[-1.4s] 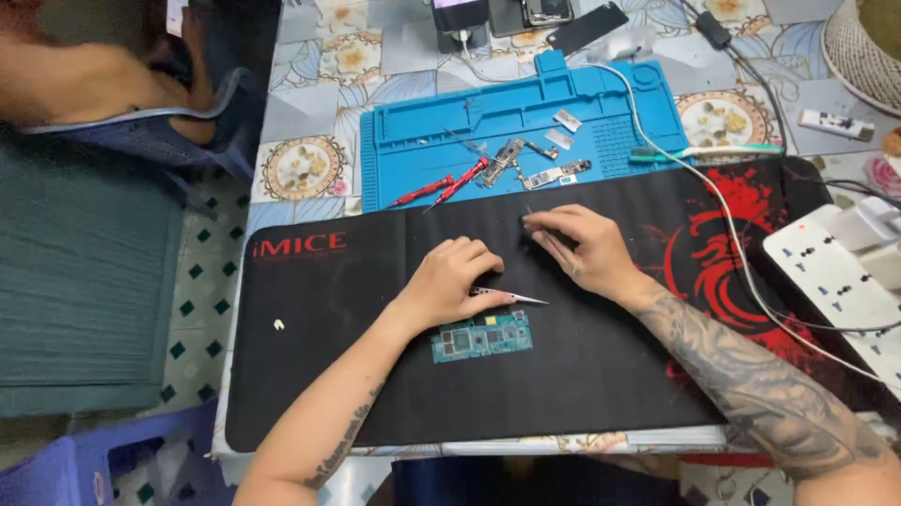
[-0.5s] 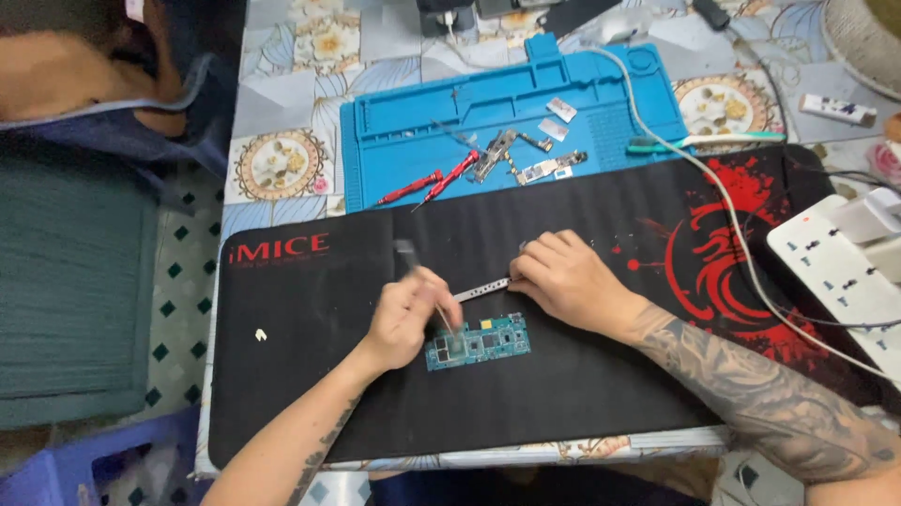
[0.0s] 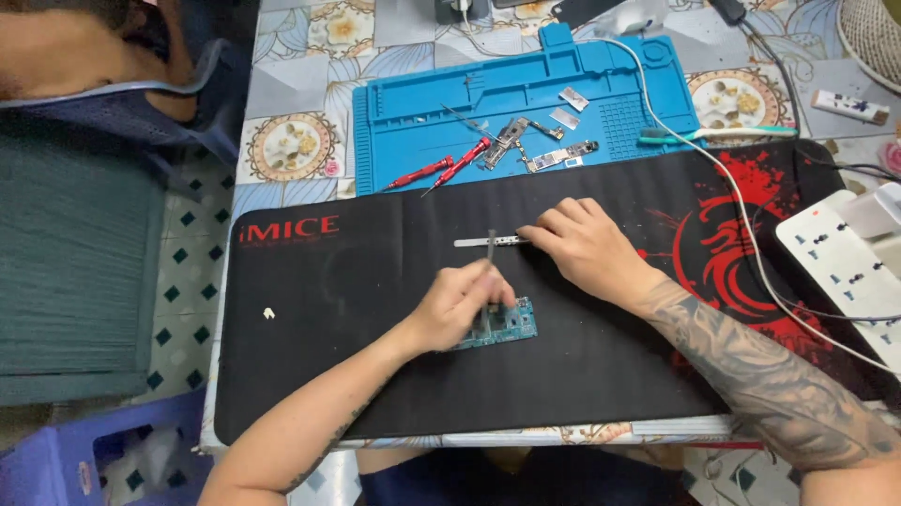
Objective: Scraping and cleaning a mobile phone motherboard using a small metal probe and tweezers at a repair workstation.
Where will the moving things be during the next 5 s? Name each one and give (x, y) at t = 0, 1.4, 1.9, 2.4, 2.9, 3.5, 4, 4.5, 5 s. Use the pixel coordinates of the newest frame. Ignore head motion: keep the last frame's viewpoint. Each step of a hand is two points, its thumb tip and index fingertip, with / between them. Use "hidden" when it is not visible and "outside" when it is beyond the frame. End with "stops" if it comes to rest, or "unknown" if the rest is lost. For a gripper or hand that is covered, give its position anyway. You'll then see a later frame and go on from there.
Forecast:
teal phone motherboard: (494, 325) (523, 307) (503, 301) (507, 293) (510, 305) (515, 302) (528, 314) (525, 305) (528, 302)
perforated metal tweezers: (496, 240) (576, 204) (582, 276) (574, 291) (605, 280) (625, 279) (640, 278) (569, 302) (592, 281)
thin metal probe: (489, 281) (519, 275) (445, 245) (434, 256) (428, 277) (439, 287) (474, 284) (464, 314) (467, 316)
left hand: (491, 270)/(496, 300) (529, 295)/(518, 275) (472, 253)/(477, 247) (469, 257)/(477, 257) (481, 278)/(484, 272) (491, 287)/(494, 281) (530, 285)/(530, 286) (520, 308)/(527, 306) (522, 313)/(525, 310)
right hand: (534, 235)/(529, 232) (583, 205)/(592, 200) (538, 307)/(556, 277) (537, 310)/(549, 279) (565, 260)/(539, 265) (587, 245)/(543, 248) (609, 260)/(561, 269) (534, 297)/(538, 299) (573, 269)/(536, 263)

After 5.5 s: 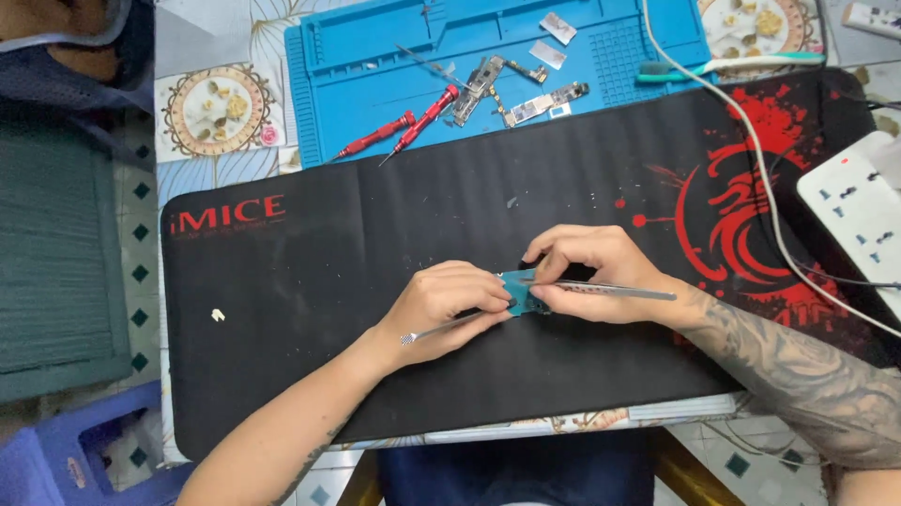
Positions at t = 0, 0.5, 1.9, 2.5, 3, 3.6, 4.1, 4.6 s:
right hand: (535, 286)/(544, 289) (541, 300)/(559, 304) (549, 302)/(565, 305) stops

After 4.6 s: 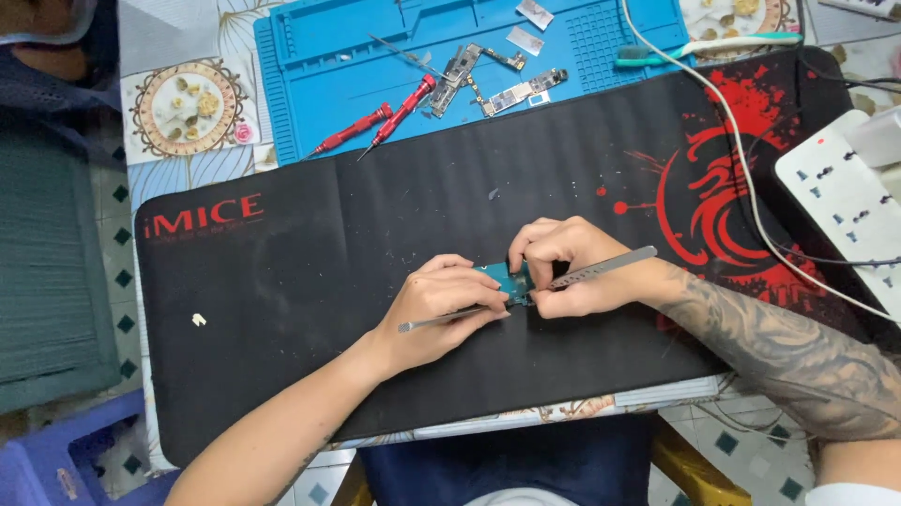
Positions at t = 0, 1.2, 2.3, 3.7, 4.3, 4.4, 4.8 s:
teal phone motherboard: (503, 281) (502, 281) (467, 291) (466, 268) stops
perforated metal tweezers: (590, 273) (588, 278) (552, 297) (577, 286) stops
thin metal probe: (445, 318) (447, 319) (403, 309) (425, 330) (435, 335) stops
left hand: (500, 311)/(503, 309) (502, 312)/(505, 311) (454, 315)/(457, 313) (479, 318)/(484, 322) (488, 321)/(489, 324) stops
right hand: (532, 295)/(549, 298) (532, 302)/(551, 306) (485, 304)/(501, 313) (520, 306)/(538, 311) stops

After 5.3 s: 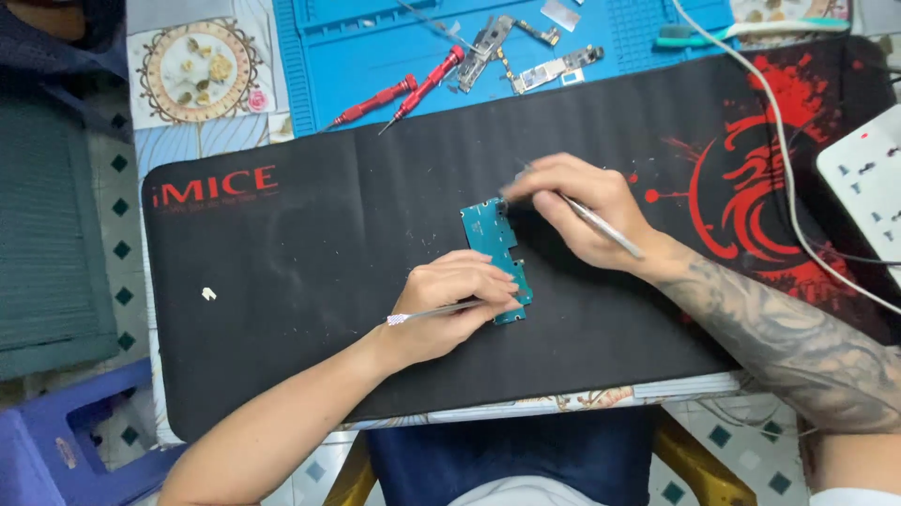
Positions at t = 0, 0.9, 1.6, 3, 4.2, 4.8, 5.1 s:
teal phone motherboard: (496, 256) (494, 267) (476, 270) (506, 256) (505, 255) (506, 254) (524, 249)
perforated metal tweezers: (594, 222) (542, 259) (516, 267) (627, 290) (631, 287) (633, 302) (631, 285)
thin metal probe: (438, 311) (381, 283) (372, 273) (479, 297) (477, 298) (476, 299) (470, 294)
left hand: (517, 303)/(512, 304) (450, 255)/(442, 261) (436, 240)/(426, 248) (542, 283)/(536, 286) (539, 284)/(534, 287) (539, 284)/(537, 287) (534, 277)/(532, 280)
right hand: (534, 202)/(516, 199) (528, 261)/(465, 255) (487, 282)/(489, 249) (563, 271)/(584, 286) (565, 279)/(587, 294) (560, 286)/(588, 301) (553, 266)/(550, 277)

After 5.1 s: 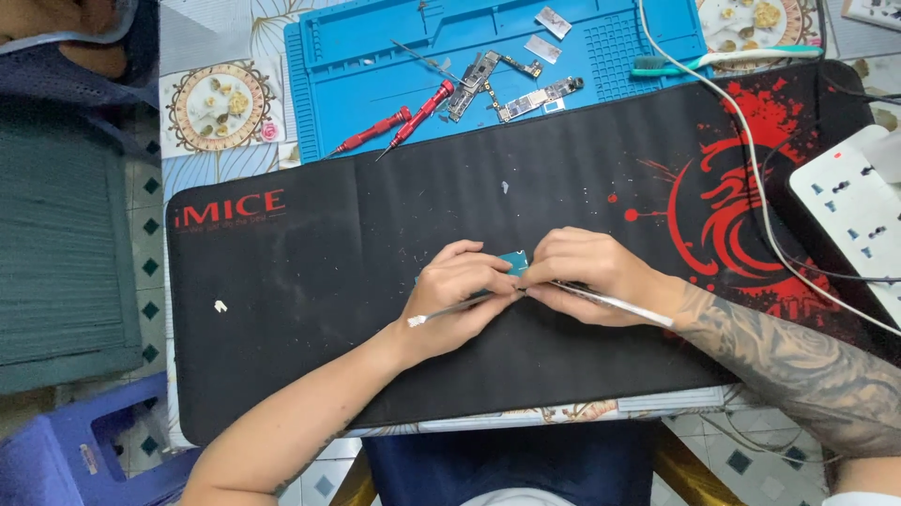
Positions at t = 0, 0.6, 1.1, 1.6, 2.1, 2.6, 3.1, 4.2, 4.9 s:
teal phone motherboard: (504, 266) (527, 307) (531, 318) (531, 322) (517, 344) (507, 342) (513, 317) (496, 326) (493, 327)
perforated metal tweezers: (602, 299) (577, 285) (531, 278) (551, 312) (567, 338) (546, 345) (556, 324) (554, 319) (551, 342)
thin metal probe: (455, 308) (461, 323) (418, 278) (451, 303) (434, 300) (435, 291) (422, 284) (427, 295) (429, 301)
left hand: (515, 292)/(512, 295) (520, 332)/(520, 326) (486, 276)/(478, 276) (496, 317)/(487, 320) (484, 309)/(479, 308) (482, 309)/(482, 307) (475, 300)/(477, 294) (470, 308)/(473, 309) (468, 310)/(466, 314)
right hand: (530, 282)/(528, 292) (535, 255)/(535, 262) (556, 333)/(514, 317) unknown

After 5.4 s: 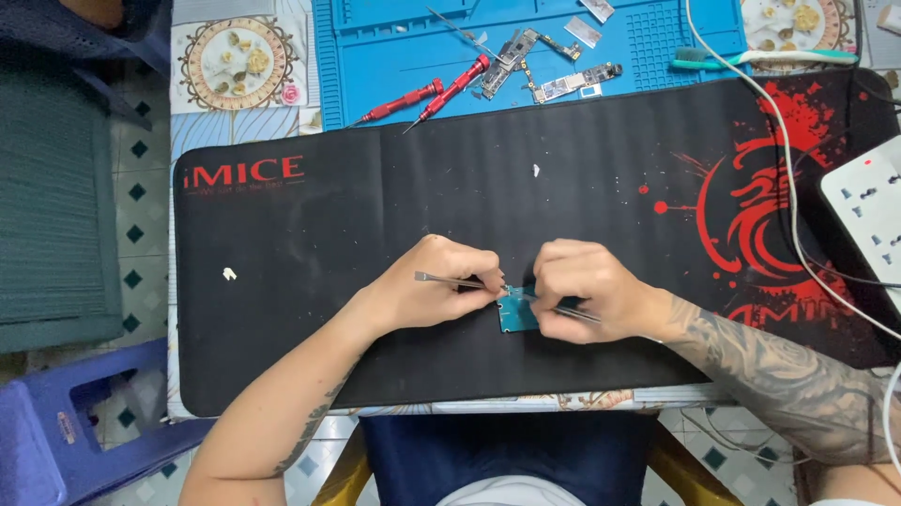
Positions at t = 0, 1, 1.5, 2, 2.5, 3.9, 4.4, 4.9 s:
teal phone motherboard: (522, 311) (522, 310) (520, 311) (520, 311) (522, 312) (539, 308) (541, 260) (536, 261)
perforated metal tweezers: (580, 316) (589, 326) (582, 334) (586, 335) (587, 333) (590, 307) (579, 294) (571, 277)
thin metal probe: (458, 281) (454, 282) (455, 282) (454, 283) (454, 284) (447, 267) (423, 226) (428, 235)
left hand: (497, 292)/(494, 297) (495, 292)/(493, 294) (496, 292)/(494, 295) (496, 291)/(495, 294) (496, 293)/(497, 293) (496, 287)/(496, 286) (493, 242)/(485, 235) (495, 235)/(487, 229)
right hand: (530, 305)/(550, 320) (530, 303)/(552, 320) (527, 309)/(549, 323) (528, 312)/(550, 325) (527, 312)/(548, 325) (539, 295)/(539, 277) (551, 285)/(557, 278) (537, 275)/(547, 254)

